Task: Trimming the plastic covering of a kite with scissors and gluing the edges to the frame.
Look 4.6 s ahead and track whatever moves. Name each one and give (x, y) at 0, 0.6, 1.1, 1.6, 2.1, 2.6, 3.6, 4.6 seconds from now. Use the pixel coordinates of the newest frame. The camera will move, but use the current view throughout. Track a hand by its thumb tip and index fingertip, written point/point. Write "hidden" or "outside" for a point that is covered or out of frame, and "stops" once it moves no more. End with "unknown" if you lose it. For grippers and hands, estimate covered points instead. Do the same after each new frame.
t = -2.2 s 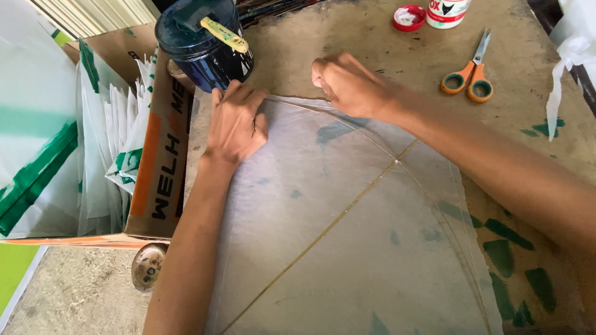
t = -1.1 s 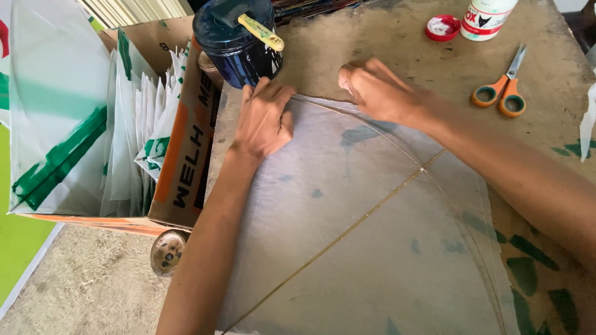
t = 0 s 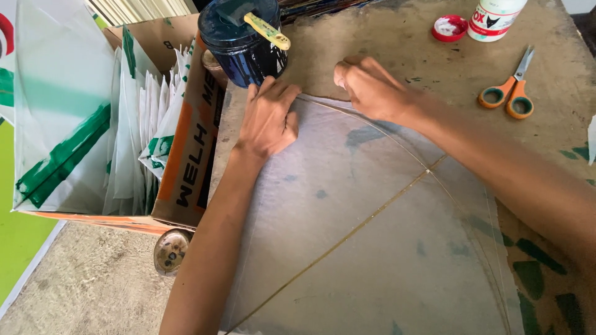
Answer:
left hand: (287, 117)/(296, 99) (287, 118)/(296, 99) (287, 118)/(297, 99) (281, 116)/(294, 99) (275, 111)/(294, 87) (279, 111)/(298, 92) (281, 107)/(302, 94) (294, 113)/(308, 103)
right hand: (362, 83)/(343, 87) (354, 82)/(347, 89) (329, 90)/(363, 95) (335, 89)/(317, 91) (331, 100)/(320, 107) (338, 99)/(319, 106) (341, 99)/(319, 102) (333, 101)/(324, 103)

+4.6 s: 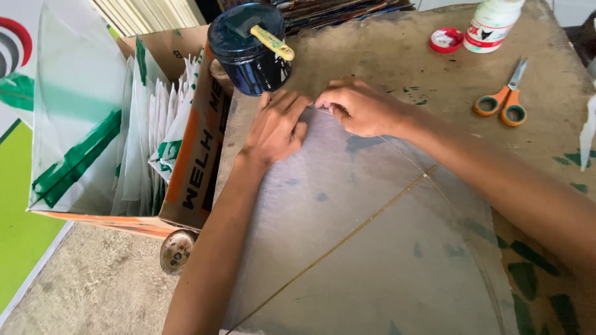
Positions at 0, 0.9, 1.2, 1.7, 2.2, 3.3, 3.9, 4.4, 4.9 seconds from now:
left hand: (297, 119)/(310, 110) (294, 133)/(306, 104) (290, 130)/(302, 101) (290, 121)/(304, 98) (287, 123)/(302, 103) (292, 112)/(301, 92) (299, 114)/(302, 94) (297, 116)/(292, 91) (309, 102)/(293, 85)
right hand: (335, 108)/(325, 110) (364, 90)/(371, 100) (359, 90)/(365, 94) (366, 90)/(374, 98) (366, 89)/(379, 97) (357, 105)/(354, 107) (305, 96)/(302, 95) stops

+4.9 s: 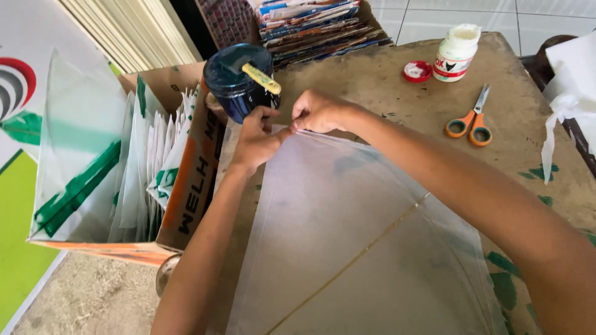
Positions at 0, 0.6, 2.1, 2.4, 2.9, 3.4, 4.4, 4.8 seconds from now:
translucent plastic kite with bamboo frame: (363, 244) (367, 250) (365, 231) (366, 233) (380, 235) (382, 241) (351, 233) (352, 234)
orange-handled scissors: (475, 117) (475, 117) (475, 117) (475, 117) (475, 117) (475, 117) (476, 120) (504, 117)
left hand: (296, 130)/(281, 115) (293, 139)/(287, 124) (329, 123)/(320, 105) (355, 120)/(347, 98) (402, 118)/(403, 100) (372, 148)/(374, 137) (450, 132)/(446, 126) (455, 128)/(457, 127)
right hand: (290, 126)/(288, 122) (295, 131)/(289, 127) (338, 104)/(339, 100) (370, 108)/(369, 102) (423, 114)/(420, 109) (444, 119)/(450, 119) (477, 137)/(485, 118) (517, 132)/(510, 124)

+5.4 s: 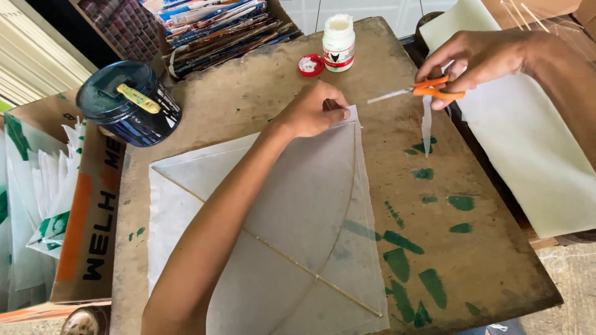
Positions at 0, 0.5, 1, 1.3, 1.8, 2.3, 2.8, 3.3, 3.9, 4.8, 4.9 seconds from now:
orange-handled scissors: (417, 90) (392, 96) (390, 93) (389, 95) (388, 94) (392, 92) (390, 94) (384, 96) (377, 98) (363, 99) (362, 99)
left hand: (348, 112)/(348, 117) (355, 104)/(353, 110) (360, 101)/(358, 105) stops
right hand: (435, 110)/(416, 94) (410, 114)/(392, 102) (403, 111)/(387, 106) (400, 113)/(388, 108) (399, 111)/(386, 107) (405, 109)/(393, 105) (407, 111)/(390, 105) (400, 113)/(387, 107) (396, 114)/(381, 106) (386, 113)/(371, 106) (386, 114)/(371, 106)

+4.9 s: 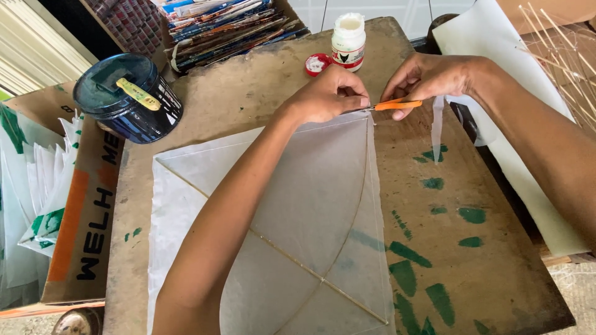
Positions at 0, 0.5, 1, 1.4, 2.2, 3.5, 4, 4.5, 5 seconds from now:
orange-handled scissors: (380, 106) (381, 106) (378, 106) (375, 106) (365, 109) (355, 109) (349, 109) (346, 110) (343, 110)
left hand: (371, 103)/(368, 107) (346, 106)/(341, 111) (346, 106)/(344, 111) (346, 106)/(344, 111) (345, 105)/(342, 110) (325, 108)/(323, 113) (325, 106)/(324, 111) (326, 107)/(327, 108) (329, 107)/(329, 108)
right hand: (396, 118)/(380, 110) (400, 118)/(382, 109) (397, 118)/(377, 108) (390, 117)/(376, 108) (382, 120)/(366, 111) (370, 122)/(356, 113) (365, 122)/(352, 114) (362, 127)/(347, 111) (359, 127)/(345, 111)

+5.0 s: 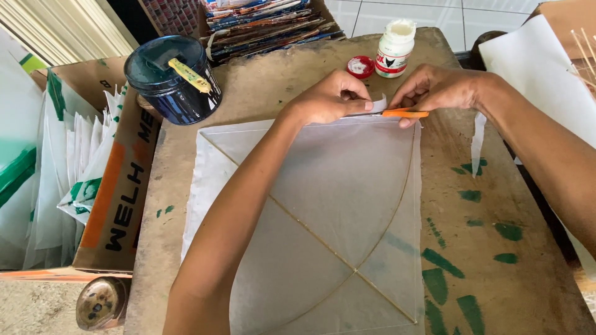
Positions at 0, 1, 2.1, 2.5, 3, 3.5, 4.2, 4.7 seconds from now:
orange-handled scissors: (386, 113) (380, 112) (375, 113) (373, 113) (369, 113) (363, 113) (355, 113) (352, 113)
left hand: (375, 108)/(372, 109) (375, 105)/(372, 110) (345, 110)/(345, 110) stops
right hand: (400, 131)/(386, 114) (394, 125)/(380, 116) (387, 129)/(374, 114) (389, 129)/(376, 114) (382, 128)/(371, 113) (377, 127)/(365, 113) (367, 130)/(357, 115) (363, 131)/(353, 116)

